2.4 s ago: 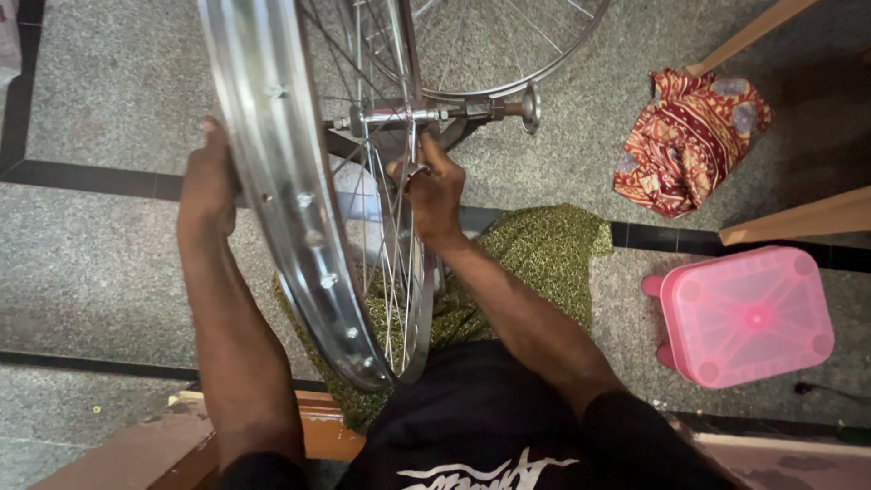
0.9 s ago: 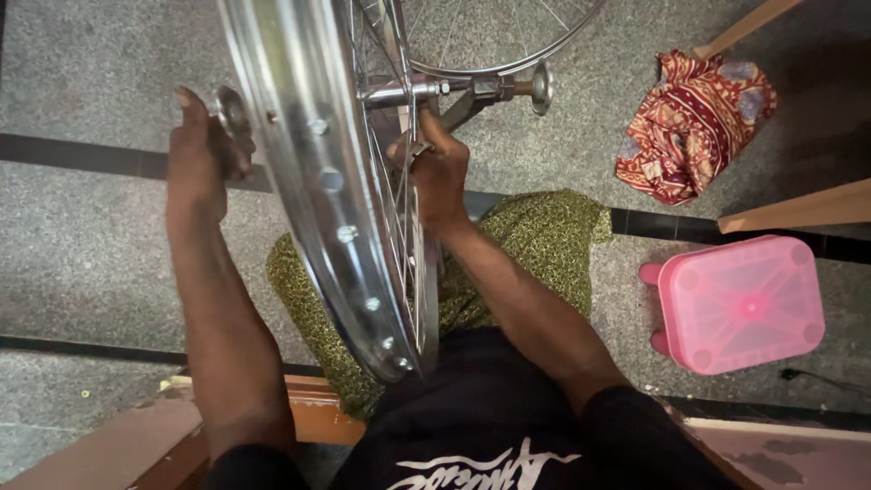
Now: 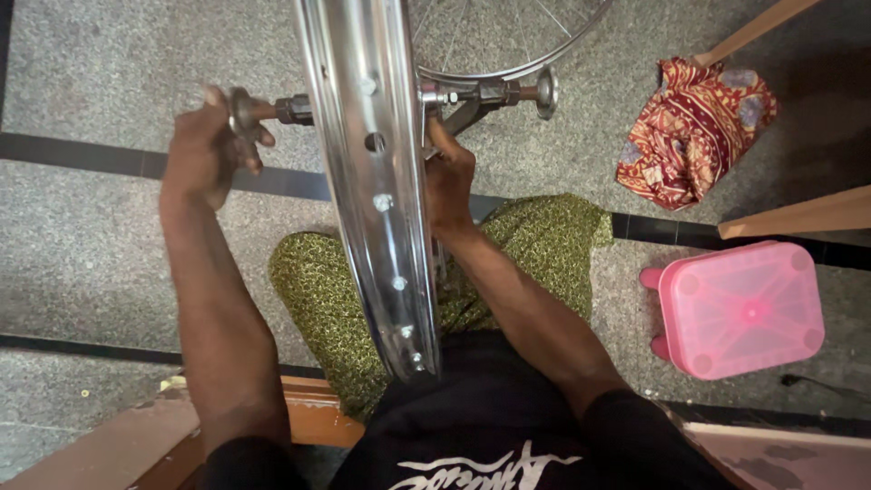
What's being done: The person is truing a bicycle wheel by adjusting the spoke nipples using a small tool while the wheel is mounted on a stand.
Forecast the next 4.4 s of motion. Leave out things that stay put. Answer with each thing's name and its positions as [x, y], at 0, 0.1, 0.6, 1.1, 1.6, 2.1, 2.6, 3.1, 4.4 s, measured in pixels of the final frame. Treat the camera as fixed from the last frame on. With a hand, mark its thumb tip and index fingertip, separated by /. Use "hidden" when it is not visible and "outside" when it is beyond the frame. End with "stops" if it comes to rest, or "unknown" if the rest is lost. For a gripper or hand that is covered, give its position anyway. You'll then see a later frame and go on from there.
chrome bicycle wheel: [377, 163] [385, 163] [402, 163] [412, 159] [408, 165] [387, 159] [387, 159] [387, 159] [372, 160]
small metal spoke wrench: hidden hidden hidden hidden hidden [518, 135] [515, 117] [507, 71] [507, 172]
truing stand screw knob: [245, 112] [245, 109] [258, 112] [255, 118] [251, 125] [248, 117] [258, 124] [251, 114] hidden
left hand: [211, 85]/[251, 105] [202, 90]/[230, 102] [247, 65]/[234, 38] [246, 34]/[245, 52] [255, 57]/[250, 62] [249, 85]/[250, 82] [270, 76]/[260, 90] [272, 71]/[261, 90] [294, 47]/[290, 57]
right hand: [394, 144]/[393, 128] [393, 139]/[393, 128] [407, 143]/[399, 136] [417, 147]/[413, 160] [407, 163]/[411, 149] [495, 105]/[505, 93] [494, 80]/[504, 94] [499, 61]/[495, 66] [519, 155]/[516, 156]

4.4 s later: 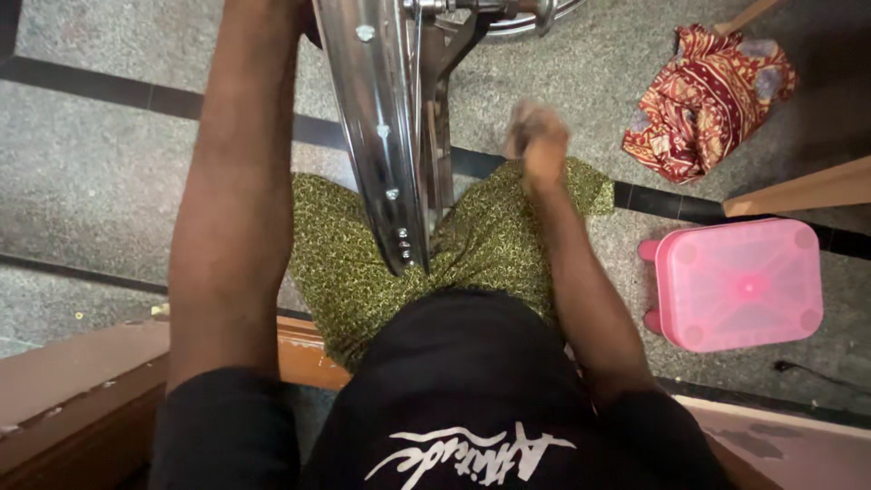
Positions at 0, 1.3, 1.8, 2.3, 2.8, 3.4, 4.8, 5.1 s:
chrome bicycle wheel: [381, 109] [359, 154] [348, 156] [348, 161] [339, 163] [336, 165] [360, 157] [365, 156]
small metal spoke wrench: [517, 139] [477, 199] [478, 201] [458, 218] [431, 242] [424, 249] [416, 212] [418, 214]
left hand: outside [385, 180]/[396, 187] [383, 183]/[392, 186] [382, 178]/[391, 178] [379, 182]/[385, 178] [378, 181]/[381, 171] [407, 231]/[401, 210] [408, 228]/[398, 211]
right hand: [531, 123]/[528, 123] [478, 199]/[477, 186] [483, 200]/[479, 186] [455, 244]/[447, 241] [418, 271]/[423, 252] [420, 273]/[418, 252] [418, 211]/[411, 199] [417, 214]/[412, 206]

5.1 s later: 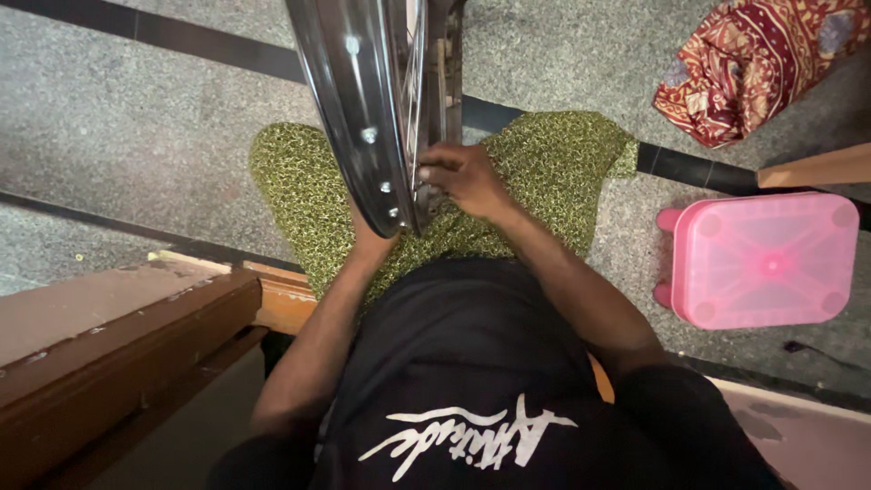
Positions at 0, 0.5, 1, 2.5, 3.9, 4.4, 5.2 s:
chrome bicycle wheel: [367, 102] [375, 105] [370, 109] outside outside outside outside
small metal spoke wrench: [423, 173] [424, 167] [422, 180] hidden outside hidden hidden
left hand: [411, 187]/[401, 168] [418, 180]/[414, 166] [401, 180]/[405, 161] [244, 67]/[258, 65] [278, 29]/outside [267, 24]/outside [263, 18]/outside
right hand: [422, 172]/[417, 164] [421, 171]/[412, 155] [423, 178]/[417, 173] [384, 102]/[270, 1] outside outside [340, 12]/outside

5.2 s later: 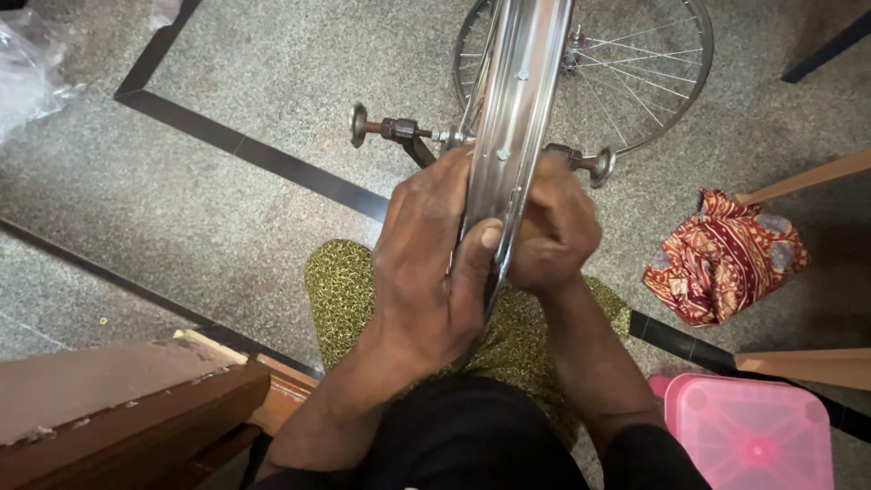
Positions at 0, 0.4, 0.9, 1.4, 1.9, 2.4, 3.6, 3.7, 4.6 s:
chrome bicycle wheel: [506, 143] [508, 145] [510, 140] [505, 132] [507, 132] [511, 136] [508, 123] [515, 128] [494, 127]
left hand: [490, 225]/[468, 161] [477, 216]/[476, 155] [441, 219]/[451, 154] [467, 252]/[457, 194] [458, 252]/[458, 206] [463, 269]/[468, 216] [469, 253]/[457, 215] [473, 257]/[468, 214] [432, 239]/[455, 193]
right hand: [495, 211]/[518, 186] [497, 240]/[499, 229] [493, 244]/[470, 206] [480, 95]/[514, 98] [516, 206]/[502, 197] [471, 217]/[503, 203] [469, 213]/[497, 212] [496, 226]/[515, 220] [513, 170]/[486, 170]

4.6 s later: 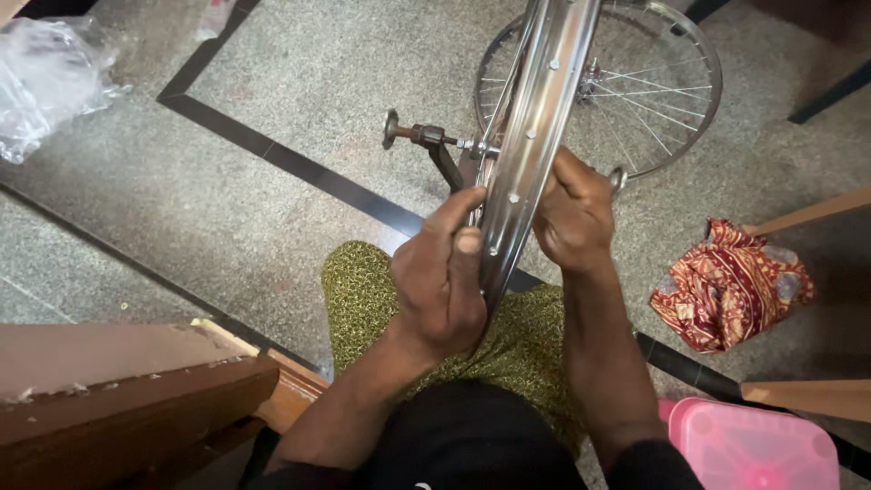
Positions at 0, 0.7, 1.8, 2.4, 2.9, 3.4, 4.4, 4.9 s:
chrome bicycle wheel: [525, 143] [546, 145] [536, 154] [538, 157] [548, 137] [543, 150] [541, 165] [531, 182]
left hand: [463, 239]/[485, 200] [499, 246]/[489, 207] [475, 191]/[492, 159] [476, 200]/[488, 172] [495, 272]/[495, 259] [481, 241]/[495, 208] [509, 239]/[503, 210] [510, 238]/[489, 205]
right hand: [537, 187]/[512, 184] [511, 214]/[526, 181] [518, 182]/[527, 134] [522, 177]/[543, 153] [524, 152]/[527, 131] [539, 221]/[532, 206] [514, 240]/[533, 237] [485, 246]/[488, 223]

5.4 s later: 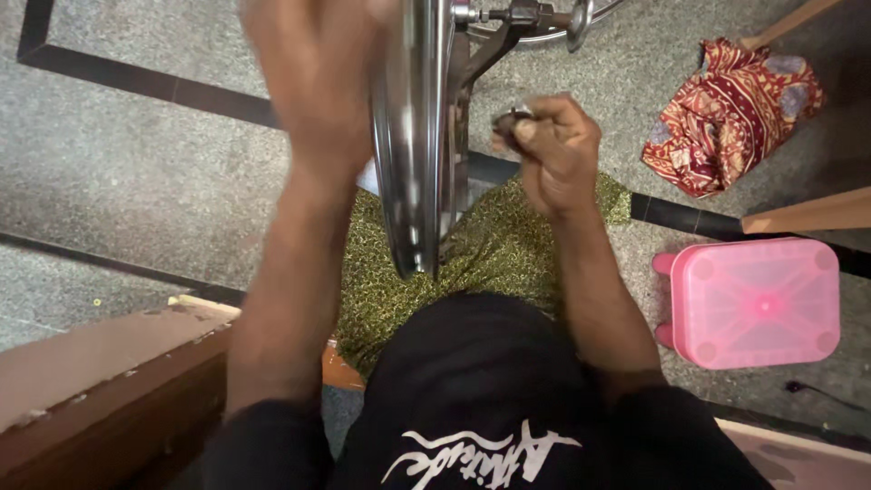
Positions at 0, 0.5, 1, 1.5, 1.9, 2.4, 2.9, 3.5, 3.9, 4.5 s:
chrome bicycle wheel: [412, 116] [395, 134] stops
left hand: [398, 58]/[380, 19] [366, 216]/[373, 227] [390, 231]/[396, 228] [411, 267]/[416, 245] [410, 265]/[411, 257] [411, 269]/[417, 264] [391, 279]/[384, 227] [373, 263]/[385, 219] [371, 267]/[385, 226] [390, 277]/[391, 235]
right hand: [515, 125]/[518, 116] [457, 188]/[456, 186] [443, 188]/[453, 187] stops

